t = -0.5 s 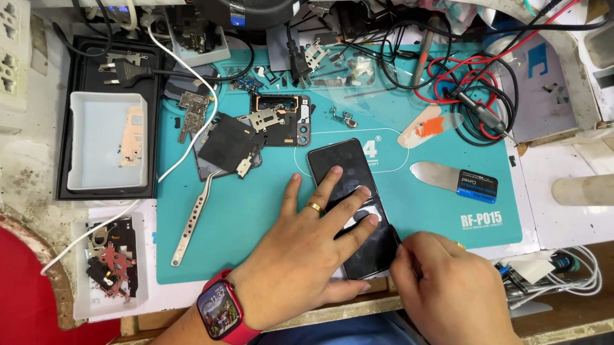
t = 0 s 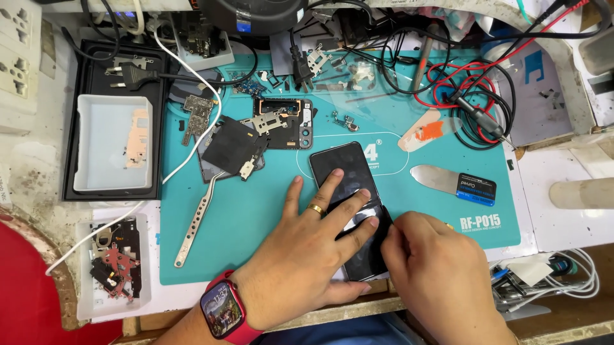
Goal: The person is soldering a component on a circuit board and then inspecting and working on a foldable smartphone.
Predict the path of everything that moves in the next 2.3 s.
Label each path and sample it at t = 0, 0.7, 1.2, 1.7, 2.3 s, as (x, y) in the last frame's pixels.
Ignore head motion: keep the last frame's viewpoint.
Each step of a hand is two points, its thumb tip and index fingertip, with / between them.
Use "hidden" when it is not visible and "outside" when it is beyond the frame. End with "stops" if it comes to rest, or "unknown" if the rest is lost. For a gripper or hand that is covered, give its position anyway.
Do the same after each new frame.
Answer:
black foldable smartphone: (353, 211) (353, 211) (353, 211) (357, 211) (365, 207)
thin dark metal hand tool: (388, 218) (403, 255) (479, 318) (446, 336) hidden
left hand: (368, 290)/(374, 221) (369, 290)/(375, 224) (353, 274)/(330, 208) (341, 235)/(341, 198) (352, 259)/(367, 206)
right hand: (397, 232)/(408, 251) (409, 269)/(421, 282) (445, 268)/(399, 234) (416, 282)/(372, 245) (476, 207)/(496, 192)

